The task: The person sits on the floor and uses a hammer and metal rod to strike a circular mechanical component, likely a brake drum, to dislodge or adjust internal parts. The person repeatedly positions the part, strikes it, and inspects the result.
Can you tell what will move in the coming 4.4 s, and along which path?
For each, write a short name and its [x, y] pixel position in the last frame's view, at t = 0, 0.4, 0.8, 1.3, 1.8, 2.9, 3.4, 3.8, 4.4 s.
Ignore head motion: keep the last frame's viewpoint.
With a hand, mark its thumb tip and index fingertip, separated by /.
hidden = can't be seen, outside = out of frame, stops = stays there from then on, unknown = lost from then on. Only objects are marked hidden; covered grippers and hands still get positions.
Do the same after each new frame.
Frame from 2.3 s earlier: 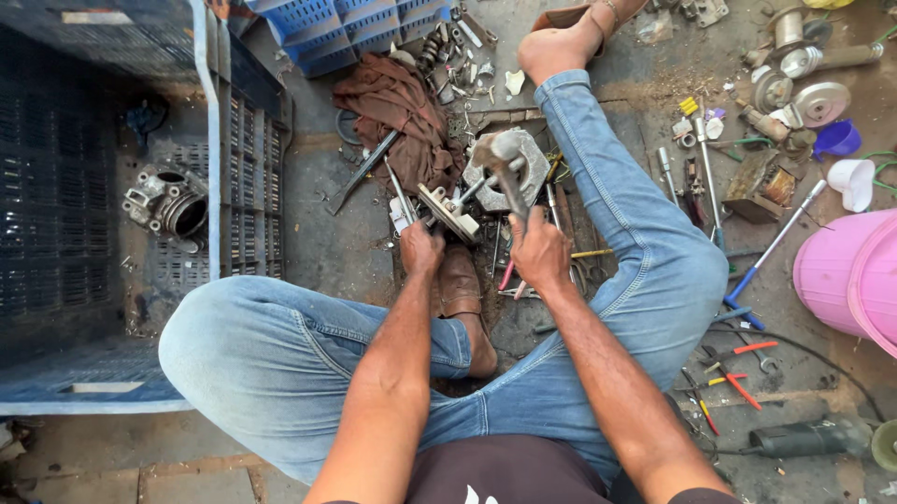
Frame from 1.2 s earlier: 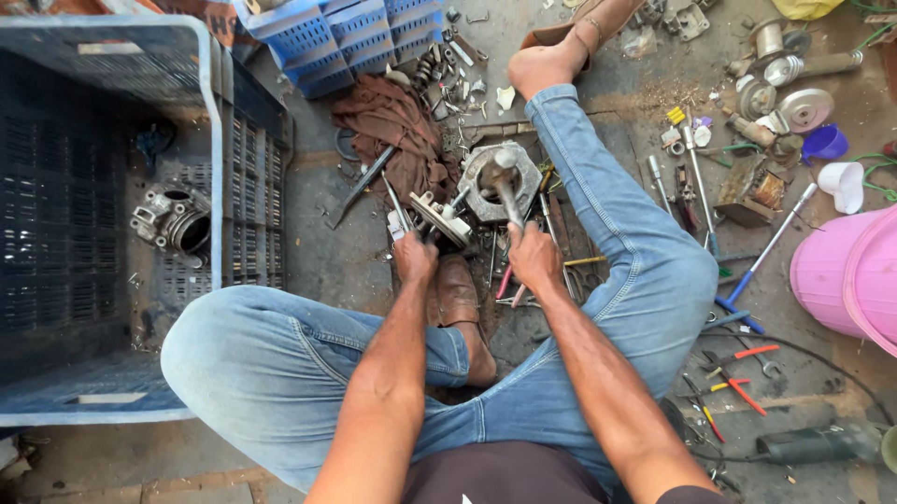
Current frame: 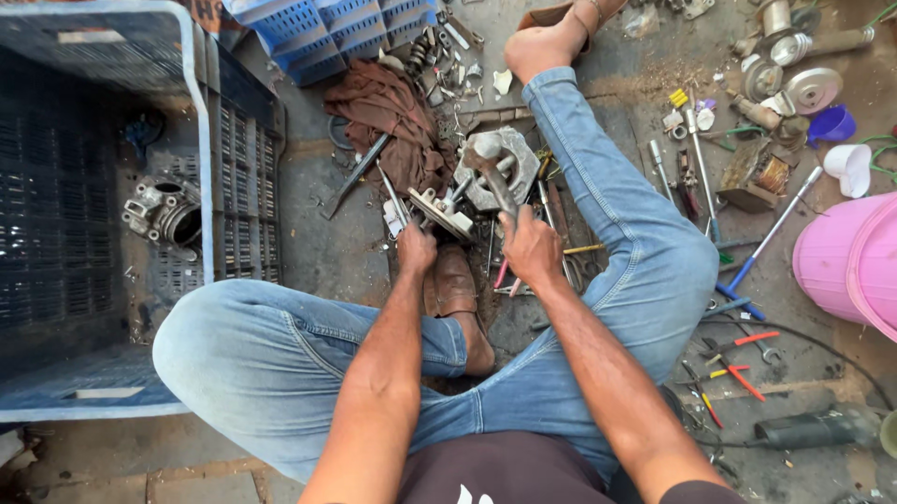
hammer: [502, 193] [506, 186] [504, 181] [513, 199] [513, 205] [531, 198] stops
round silver brake plate: [440, 216] [438, 214] [436, 207] [439, 221] [453, 208] [639, 179] [583, 187] [575, 205] [510, 227]
short metal rod: [460, 190] [456, 190] [454, 184] [457, 195] hidden [429, 183] [422, 185] [465, 50] [465, 50]
left hand: [425, 230]/[420, 222] [425, 232]/[419, 215] [425, 233]/[415, 216] [427, 232]/[417, 214] [443, 222]/[436, 201] [425, 204]/[423, 218] [445, 216]/[443, 215] [472, 95]/[459, 87] [471, 216]/[465, 206]
right hand: [503, 216]/[519, 224] [506, 209]/[523, 218] [504, 209]/[523, 219] [512, 203]/[521, 219] [519, 210]/[518, 201] [685, 183]/[645, 161] [622, 192]/[592, 166] [604, 203]/[584, 176] [553, 222]/[529, 196]

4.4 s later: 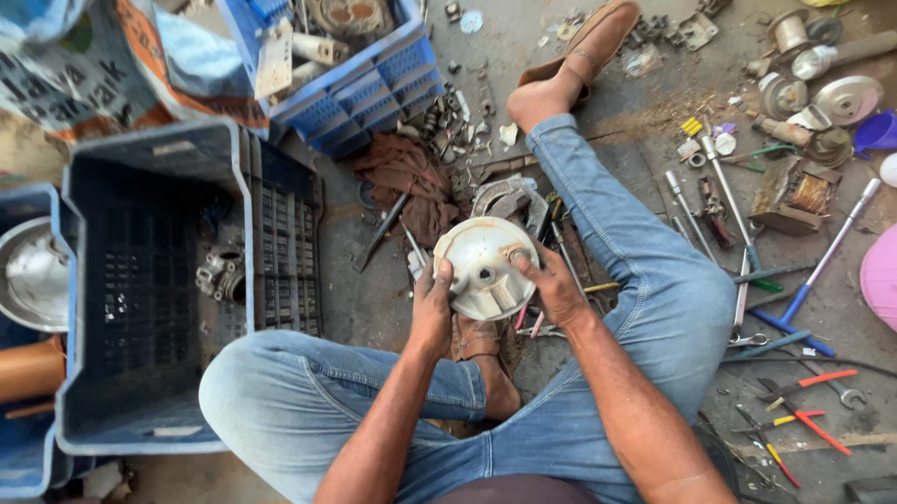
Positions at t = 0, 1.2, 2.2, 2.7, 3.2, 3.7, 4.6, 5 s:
round silver brake plate: [485, 267] [458, 266] [451, 270] [446, 262] [452, 276] [430, 267] [343, 259] [360, 249]
left hand: [443, 260]/[448, 250] [420, 259]/[429, 254] [423, 262]/[426, 266] [418, 266]/[416, 267] [431, 289]/[417, 279] [402, 276]/[400, 278] [321, 283]/[322, 278] [334, 266]/[333, 261]
right hand: [518, 261]/[505, 237] [487, 276]/[491, 239] [483, 278]/[479, 242] [508, 253]/[512, 251] [490, 259]/[492, 256] [458, 284]/[477, 287] [459, 298]/[465, 280] [448, 273]/[456, 269]

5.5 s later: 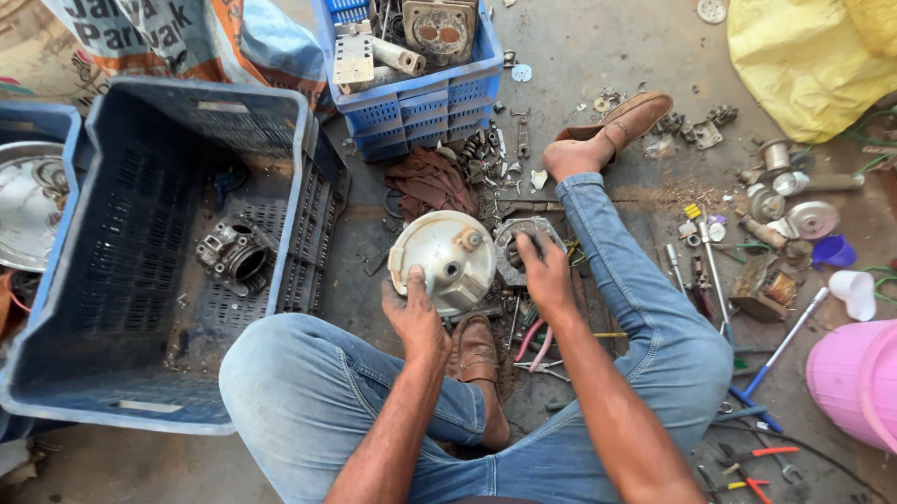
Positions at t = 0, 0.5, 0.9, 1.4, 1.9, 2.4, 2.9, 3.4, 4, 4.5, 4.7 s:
round silver brake plate: [443, 262] [479, 280] [480, 276] [480, 280] [476, 282] [477, 281] [479, 276] [479, 278] [478, 275] stops
left hand: [415, 269]/[412, 264] [444, 286]/[443, 274] [451, 290]/[450, 287] [449, 286]/[450, 276] [445, 282]/[449, 272] [445, 281]/[449, 272] [452, 294]/[446, 295] [454, 292]/[447, 294] [454, 285]/[446, 289] [460, 281]/[450, 292] [454, 275]/[444, 287]
right hand: [522, 239]/[520, 235] [518, 279]/[531, 240] [508, 274]/[535, 233] [509, 280]/[518, 250] [514, 282]/[512, 253] [514, 280]/[514, 254] [511, 282]/[539, 259] [517, 277]/[540, 266] [513, 276]/[529, 261] [504, 278]/[524, 268] [505, 282]/[522, 271]

